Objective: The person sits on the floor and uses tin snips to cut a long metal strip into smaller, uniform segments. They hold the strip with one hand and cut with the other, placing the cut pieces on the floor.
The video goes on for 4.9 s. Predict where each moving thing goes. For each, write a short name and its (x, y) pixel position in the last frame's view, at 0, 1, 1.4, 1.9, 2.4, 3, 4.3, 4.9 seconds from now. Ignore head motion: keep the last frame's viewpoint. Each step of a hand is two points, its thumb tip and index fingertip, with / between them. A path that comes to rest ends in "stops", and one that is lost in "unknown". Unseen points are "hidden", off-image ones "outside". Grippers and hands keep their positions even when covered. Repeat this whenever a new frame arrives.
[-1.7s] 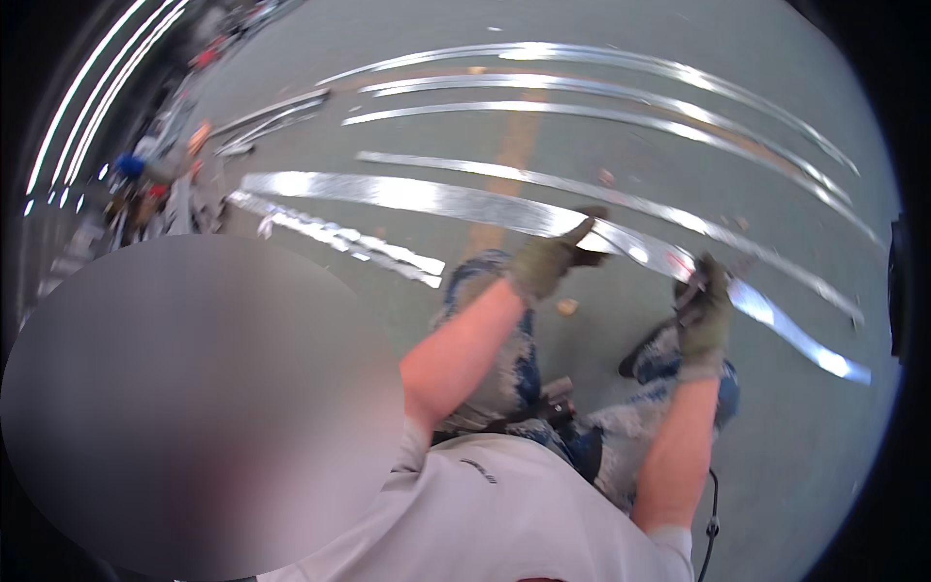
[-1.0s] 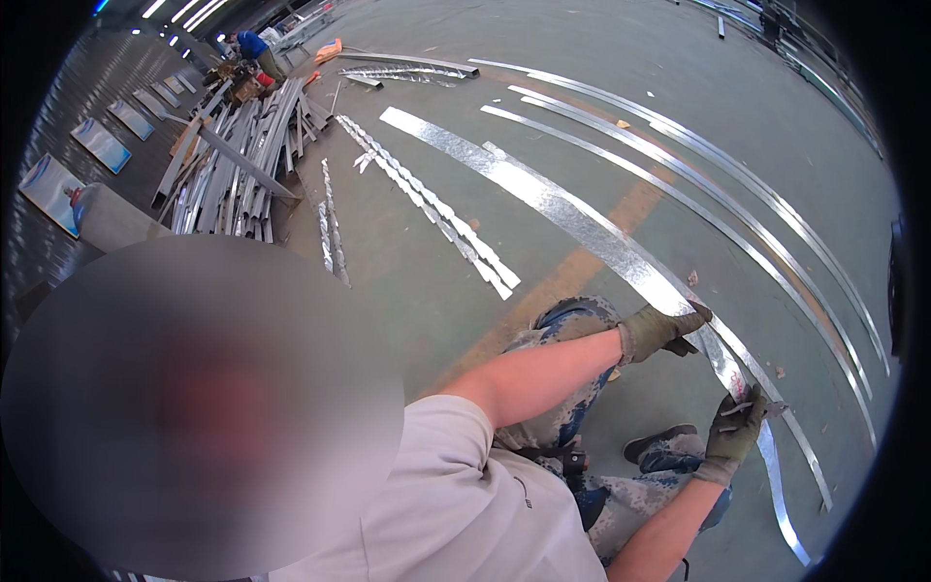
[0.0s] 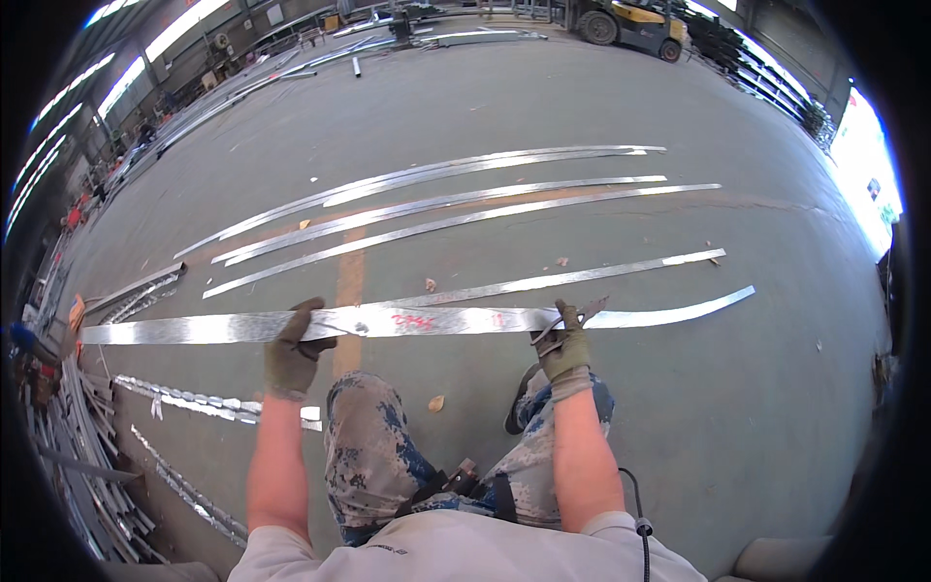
long shiny metal strip: (386, 320) (365, 331) (373, 348) (349, 353) (342, 338) (307, 341) (331, 355) (404, 352)
tin snips: (577, 317) (566, 309) (551, 314) (543, 318) (603, 330) (557, 328) (535, 404) (644, 389)
left hand: (294, 314)/(313, 307) (266, 340)/(275, 339) (296, 356)/(307, 353) (339, 349)/(348, 341) (307, 337)/(314, 328) (247, 337)/(253, 331) (373, 351)/(385, 344) (294, 350)/(315, 336)
right hand: (564, 304)/(555, 304) (558, 299)/(544, 294) (544, 312)/(528, 306) (534, 318)/(519, 308) (590, 324)/(581, 303) (543, 331)/(537, 312) (518, 406)/(500, 397) (645, 379)/(632, 371)

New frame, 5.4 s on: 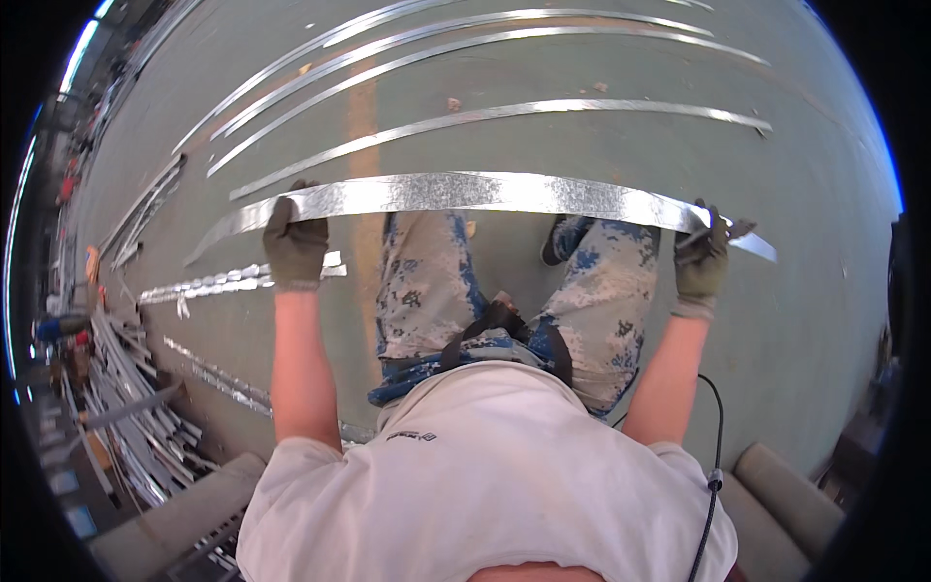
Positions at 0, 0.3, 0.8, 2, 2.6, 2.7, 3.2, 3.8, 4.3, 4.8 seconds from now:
long shiny metal strip: (422, 191) (371, 218) (327, 228) (416, 196) (396, 213) (392, 214) (403, 207) (455, 202) (425, 204) (425, 204)
tin snips: (723, 234) (714, 226) (589, 202) (745, 237) (677, 211) (667, 208) (646, 209) (626, 200) (594, 245) (546, 242)
left hand: (279, 203)/(300, 185) (297, 213)/(303, 208) (293, 229)/(303, 221) (369, 194)/(385, 187) (341, 210)/(347, 206) (339, 211)/(346, 206) (352, 204)/(360, 199) (346, 211)/(340, 201) (572, 233)/(579, 225) (557, 221)/(568, 228)
right hand: (717, 226)/(709, 208) (703, 220)/(680, 201) (569, 207)/(545, 192) (730, 229)/(709, 205) (651, 206)/(642, 198) (641, 204)/(632, 197) (619, 202)/(608, 194) (598, 196)/(585, 197) (567, 267)/(548, 269) (549, 295)/(536, 280)

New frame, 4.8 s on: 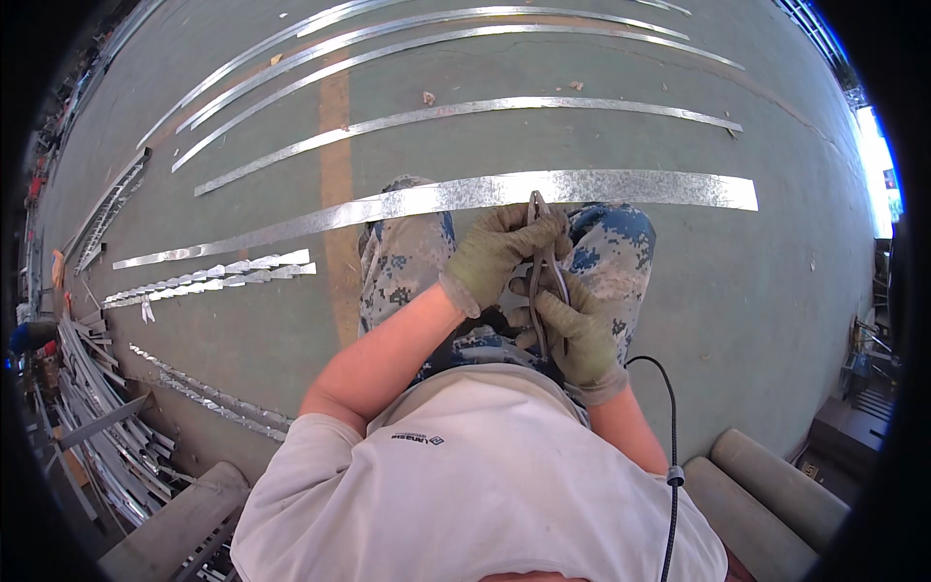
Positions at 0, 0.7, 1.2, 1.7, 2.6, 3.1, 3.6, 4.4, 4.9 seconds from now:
long shiny metal strip: (429, 198) (429, 198) (429, 198) (429, 198) (402, 203) (323, 220) (308, 225) stops
tin snips: (541, 240) (580, 256) (593, 261) (594, 255) (630, 247) (606, 246) (587, 234) (581, 231) (577, 231)
left hand: (554, 220)/(562, 226) (598, 245)/(604, 253) (606, 248)/(613, 253) (610, 243)/(608, 257) (510, 188)/(530, 191) (520, 176)/(531, 168) (528, 178)/(541, 169) (534, 179)/(547, 171) (537, 180)/(547, 170)
right hand: (544, 292)/(529, 278) (562, 310)/(538, 337) (570, 305)/(549, 323) (581, 290)/(555, 323) (617, 273)/(587, 288) (597, 267)/(576, 291) (580, 260)/(559, 288) (573, 260)/(557, 287) (570, 260)/(554, 285)

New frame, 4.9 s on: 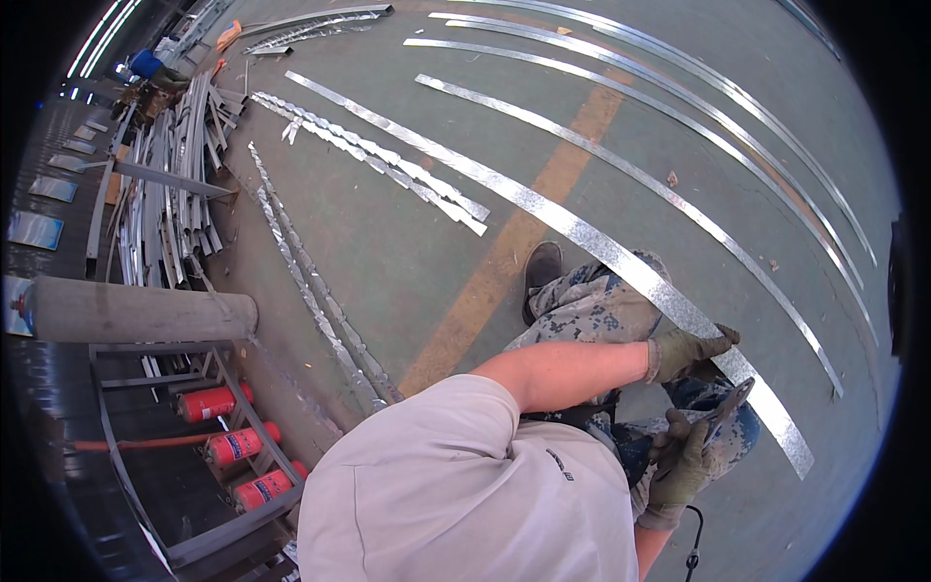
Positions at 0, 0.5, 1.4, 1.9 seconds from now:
long shiny metal strip: (563, 223) (566, 223) (572, 228) (580, 235)

